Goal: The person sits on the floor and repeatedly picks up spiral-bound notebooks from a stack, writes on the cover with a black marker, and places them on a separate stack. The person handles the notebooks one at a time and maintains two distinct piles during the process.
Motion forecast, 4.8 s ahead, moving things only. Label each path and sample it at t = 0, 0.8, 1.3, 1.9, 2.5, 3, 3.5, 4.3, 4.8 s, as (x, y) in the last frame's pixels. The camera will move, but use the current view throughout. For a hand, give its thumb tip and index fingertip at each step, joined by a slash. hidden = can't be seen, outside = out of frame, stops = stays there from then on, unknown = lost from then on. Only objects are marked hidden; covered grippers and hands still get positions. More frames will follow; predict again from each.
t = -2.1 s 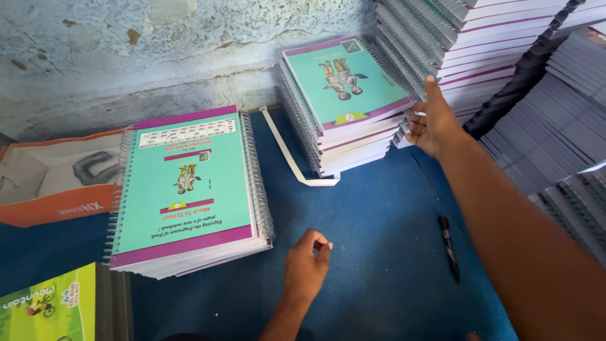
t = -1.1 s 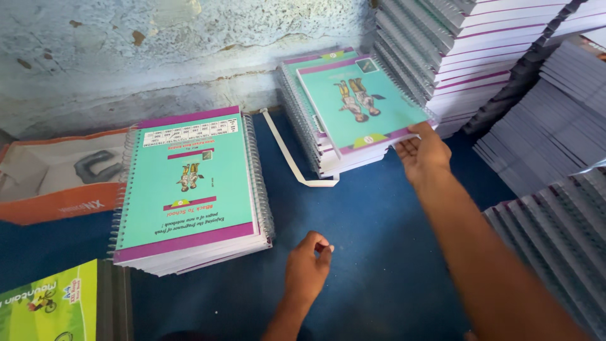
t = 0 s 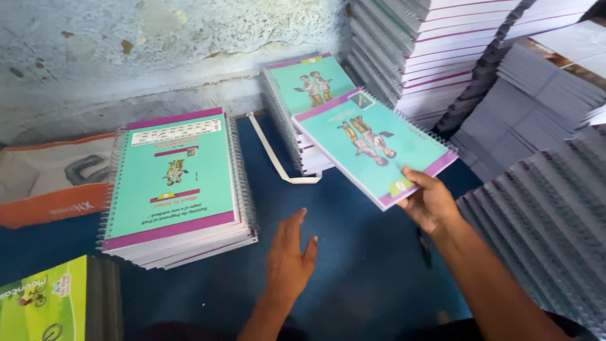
teal and purple spiral notebook: (373, 145) (369, 206) (358, 221) (355, 214) (341, 237) stops
black marker: (425, 248) (425, 248) (425, 248) (425, 248) (425, 248) (425, 248) (425, 248) (426, 231) (416, 221)
left hand: (314, 236)/(303, 208) (362, 235)/(375, 213) (356, 233)/(349, 220) (332, 212)/(325, 204) (315, 233)/(312, 232) (317, 238)/(313, 230) (315, 249)/(300, 231) (309, 250)/(294, 220) (309, 248)/(294, 221)
right hand: (405, 166)/(397, 162) (424, 213)/(409, 209) (433, 188)/(391, 212) (385, 234)/(381, 211) (370, 241)/(381, 224) (367, 241)/(388, 222) (399, 227)/(415, 219) (417, 236)/(426, 229) (403, 226)/(411, 215)

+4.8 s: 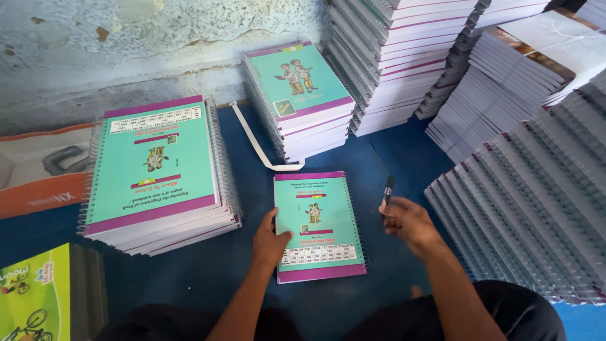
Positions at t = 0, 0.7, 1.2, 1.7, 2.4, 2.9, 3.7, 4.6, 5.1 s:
black marker: (386, 201) (397, 225) (369, 242) (362, 247) (360, 248) (358, 247) (366, 238) (387, 220) (386, 215)
left hand: (290, 235)/(276, 209) (291, 234)/(277, 209) (292, 235)/(278, 210) (292, 235)/(278, 210) (293, 235)/(279, 211) (293, 235)/(279, 210) (292, 236)/(279, 210) (293, 236)/(276, 213) (293, 236)/(285, 221)
right hand: (380, 209)/(389, 200) (381, 216)/(374, 216) (352, 245)/(347, 244) (346, 251)/(341, 249) (343, 255)/(338, 252) (342, 253)/(338, 251) (347, 245)/(346, 238) (382, 238)/(397, 247) (359, 229)/(367, 228)

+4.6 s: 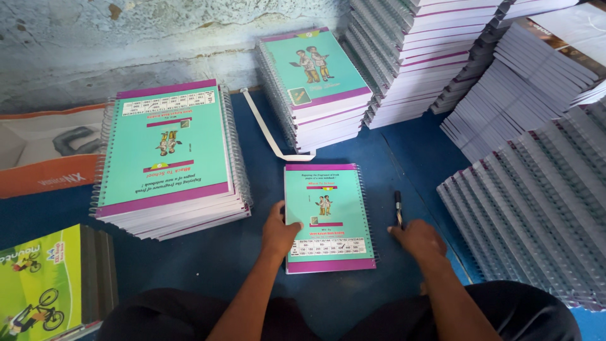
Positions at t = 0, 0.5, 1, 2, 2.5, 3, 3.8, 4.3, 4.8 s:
teal and purple spiral notebook: (328, 216) (328, 216) (327, 217) (326, 217) (339, 204) (296, 170) (152, 126) (143, 133) (149, 135)
left hand: (301, 225)/(284, 201) (300, 225)/(293, 210) (301, 214)/(300, 214) (302, 217)/(296, 205) (310, 206)/(307, 195) (260, 170)/(253, 158) (118, 128)/(122, 123) (112, 136)/(108, 132) (113, 141)/(104, 142)
right hand: (390, 230)/(405, 240) (367, 221)/(376, 220) (360, 230)/(375, 216) (354, 222)/(368, 233) (377, 220)/(375, 208) (350, 182)/(345, 170) (208, 129)/(216, 128) (200, 138)/(210, 137) (202, 138)/(212, 134)

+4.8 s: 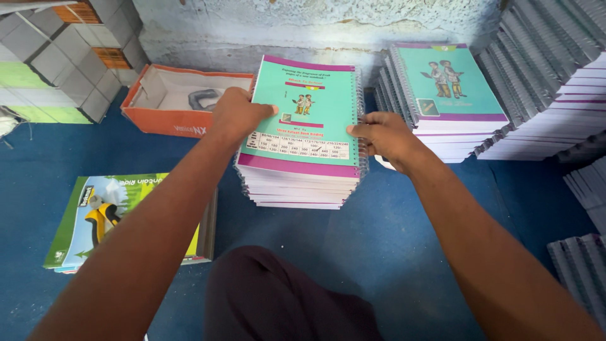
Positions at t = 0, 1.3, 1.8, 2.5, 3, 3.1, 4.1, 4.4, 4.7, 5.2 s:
left hand: (273, 111)/(262, 110) (277, 101)/(260, 90) (436, 170)/(418, 172) (391, 225)/(382, 223) (389, 226)/(386, 216) (388, 224)/(386, 215) (382, 219)/(379, 216) stops
right hand: (350, 128)/(351, 126) (358, 118)/(371, 122) (430, 169)/(425, 165) (426, 237)/(430, 230) (423, 239)/(426, 234) (427, 227)/(424, 224) (459, 108)/(406, 122) (463, 97)/(413, 113) (454, 93)/(415, 116) (439, 122)/(430, 128)

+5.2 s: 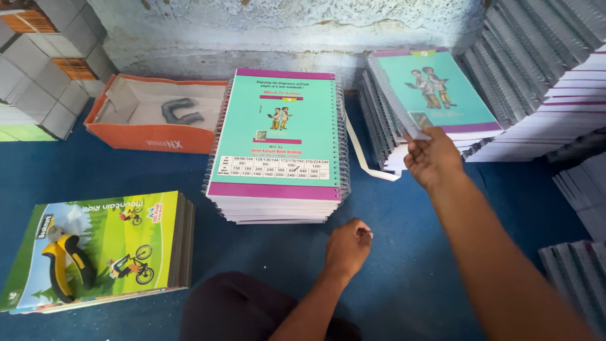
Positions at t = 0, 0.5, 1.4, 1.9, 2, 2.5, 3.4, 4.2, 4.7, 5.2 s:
teal and purple spiral notebook: (434, 93) (436, 103) (436, 108) (450, 121) (453, 131) (483, 173) (468, 216) (419, 243) (399, 255) (394, 259)
left hand: (370, 234)/(368, 231) (372, 234)/(369, 232) (371, 235)/(368, 233) (372, 236)/(370, 232) (372, 236)/(370, 232) (370, 236)/(368, 232) (409, 248)/(405, 240) (374, 202)/(398, 214) (392, 251)/(386, 236) (382, 255)/(364, 240)
right hand: (426, 128)/(418, 135) (440, 135)/(434, 135) (442, 134)/(437, 134) (451, 154)/(446, 150) (458, 165)/(450, 161) (483, 222)/(476, 213) (488, 276)/(483, 264) (463, 295)/(461, 250) (449, 321)/(430, 267) outside/(414, 274)

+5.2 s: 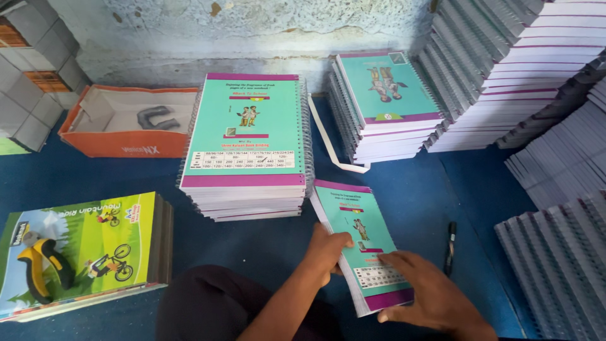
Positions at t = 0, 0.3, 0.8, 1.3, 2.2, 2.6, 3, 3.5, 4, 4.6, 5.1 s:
teal and purple spiral notebook: (363, 242) (362, 241) (373, 232) (376, 226) stops
black marker: (450, 249) (450, 249) (450, 249) (462, 227) (466, 220) (499, 216) (483, 227) (450, 243) (432, 251) stops
left hand: (351, 240)/(336, 228) (347, 243)/(337, 223) (351, 237)/(348, 216) (353, 231)/(349, 208) (342, 229)/(338, 204) (346, 224)/(341, 208) (349, 232)/(342, 214) (349, 233)/(335, 222) stops
right hand: (378, 318)/(381, 255) (393, 261)/(397, 251) (413, 252)/(411, 244) (444, 243)/(454, 240) (446, 245)/(454, 253) (466, 230)/(462, 232) (448, 235)/(445, 239) (417, 246)/(404, 243) (398, 261)/(394, 257) stops

